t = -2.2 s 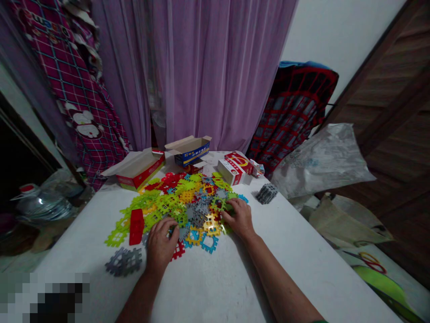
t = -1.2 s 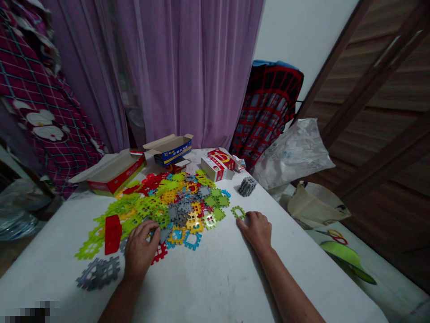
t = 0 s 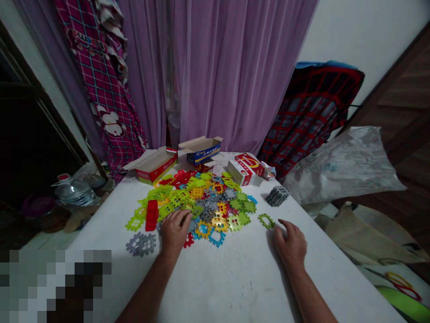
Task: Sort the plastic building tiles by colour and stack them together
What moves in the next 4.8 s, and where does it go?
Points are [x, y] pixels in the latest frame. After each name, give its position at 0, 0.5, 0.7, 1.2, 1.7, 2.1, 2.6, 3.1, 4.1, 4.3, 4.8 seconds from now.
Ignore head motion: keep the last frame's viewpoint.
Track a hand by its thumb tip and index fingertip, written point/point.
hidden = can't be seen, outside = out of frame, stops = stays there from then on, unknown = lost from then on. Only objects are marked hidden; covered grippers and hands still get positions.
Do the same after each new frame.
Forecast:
green square lattice tile: hidden hidden hidden hidden hidden hidden hidden [226, 208] [261, 217] [269, 218] [268, 218]
left hand: [189, 215]/[191, 213] [204, 209]/[204, 208] [196, 221]/[197, 223] [185, 221]/[186, 221] stops
right hand: [278, 227]/[278, 221] [272, 228]/[269, 221] [260, 227]/[257, 222] [224, 209]/[223, 201] [218, 205]/[222, 204] [210, 203]/[221, 204] [214, 204]/[220, 198] [222, 209]/[228, 207] [261, 223]/[264, 222] [275, 227]/[278, 228] [271, 227]/[275, 227]

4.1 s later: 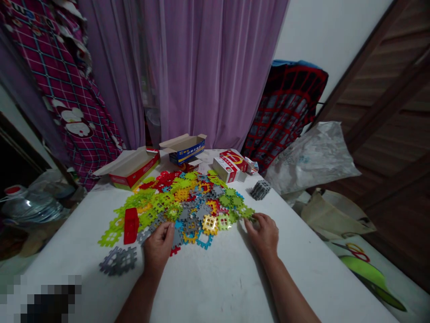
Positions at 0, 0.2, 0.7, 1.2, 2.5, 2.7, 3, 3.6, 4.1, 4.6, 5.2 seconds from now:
green open-frame tile: [252, 215] [252, 215] [253, 216] [252, 216] [269, 213] stops
green square lattice tile: [247, 214] [254, 213] [253, 213] [252, 214] [269, 211] stops
green square lattice tile: [173, 212] [173, 212] [173, 212] [173, 212] [173, 212] [173, 212] [173, 212] [174, 213] [213, 207] [227, 215] [226, 215]
left hand: [173, 225]/[173, 229] [173, 225]/[173, 228] [173, 226]/[173, 227] [173, 226]/[173, 227] [173, 225]/[172, 226] [169, 224]/[171, 226] [159, 221]/[163, 226] [157, 222]/[162, 226] [160, 221]/[163, 226] stops
right hand: [247, 219]/[250, 217] [260, 221]/[263, 221] [256, 221]/[260, 221] [254, 221]/[260, 220] [272, 217]/[278, 216] [273, 218]/[273, 217] [221, 215]/[218, 213] [179, 219]/[176, 216] [216, 203]/[215, 207] [232, 220]/[229, 213] [227, 217]/[226, 214]

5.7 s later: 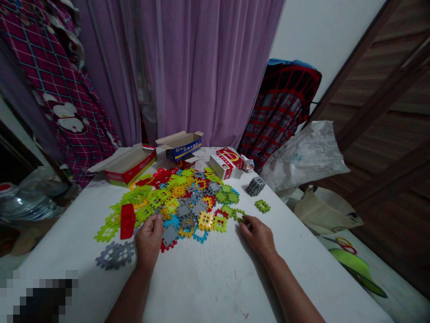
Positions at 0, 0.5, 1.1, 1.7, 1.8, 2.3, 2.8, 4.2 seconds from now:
green square lattice tile: [237, 214] [240, 216] [245, 213] [263, 204] stops
left hand: [161, 217]/[163, 220] [161, 216]/[163, 220] [162, 217]/[163, 221] [163, 217]/[164, 219] [163, 217]/[164, 219] [162, 217]/[163, 218] [163, 217]/[164, 219] [152, 215]/[157, 219]
right hand: [244, 223]/[243, 218] [245, 223]/[244, 214] [248, 219]/[252, 218] [266, 208]/[270, 210] [266, 208]/[269, 210] [265, 209]/[269, 209] [266, 209]/[270, 209] [199, 198]/[197, 198]

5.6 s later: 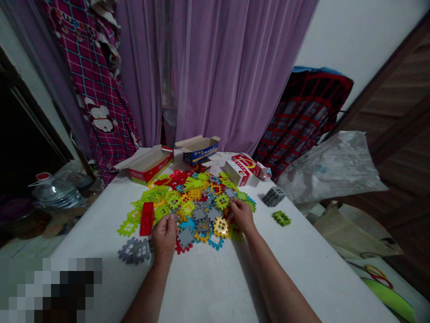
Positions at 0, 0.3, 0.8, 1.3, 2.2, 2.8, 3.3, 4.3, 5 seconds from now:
lime window tile: [222, 201] [228, 207] [229, 210] [229, 208] [228, 201] [234, 207] [234, 208] [261, 225] [263, 222]
right hand: [230, 200]/[226, 202] [237, 208]/[233, 205] [226, 215]/[232, 205] [227, 213]/[229, 203] [235, 209]/[224, 202] [233, 213]/[240, 210] [235, 214]/[240, 208] [262, 232]/[271, 234] [266, 228]/[274, 222]

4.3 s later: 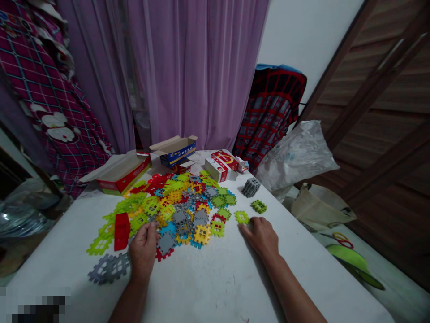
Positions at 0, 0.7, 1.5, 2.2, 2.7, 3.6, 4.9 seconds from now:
green square lattice tile: [259, 206] [259, 206] [259, 206] [259, 205] [267, 199] stops
lime window tile: [241, 217] [243, 214] [247, 212] [247, 212] [247, 212] [247, 211] [253, 207]
left hand: [153, 224]/[157, 225] [154, 224]/[157, 226] [155, 224]/[158, 226] [156, 224]/[157, 225] [156, 223]/[157, 225] [155, 224]/[158, 226] [152, 240]/[155, 242]
right hand: [242, 224]/[250, 223] [245, 219]/[252, 212] [249, 217]/[256, 214] [259, 211]/[266, 205] [266, 203]/[274, 200] [248, 215]/[254, 211] [258, 226]/[253, 222]

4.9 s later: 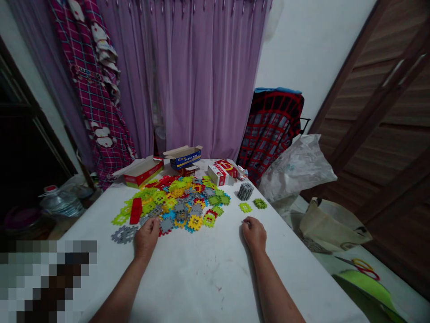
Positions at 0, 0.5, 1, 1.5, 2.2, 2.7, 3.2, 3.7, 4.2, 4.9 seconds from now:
lime window tile: hidden hidden [169, 202] [166, 200] [181, 194] [210, 209] [208, 209] [233, 212] [233, 214] [245, 207]
left hand: [156, 220]/[158, 224] [153, 221]/[156, 226] [157, 215]/[158, 223] [148, 211]/[154, 219] [144, 210]/[153, 218] [148, 210]/[154, 218] stops
right hand: [247, 225]/[244, 222] [242, 225]/[240, 224] [232, 220]/[232, 218] [172, 197]/[169, 197] [187, 197]/[185, 196] [209, 210]/[210, 207] [201, 216]/[206, 207] [233, 219]/[239, 212] [235, 220]/[241, 219] [248, 212]/[254, 213]

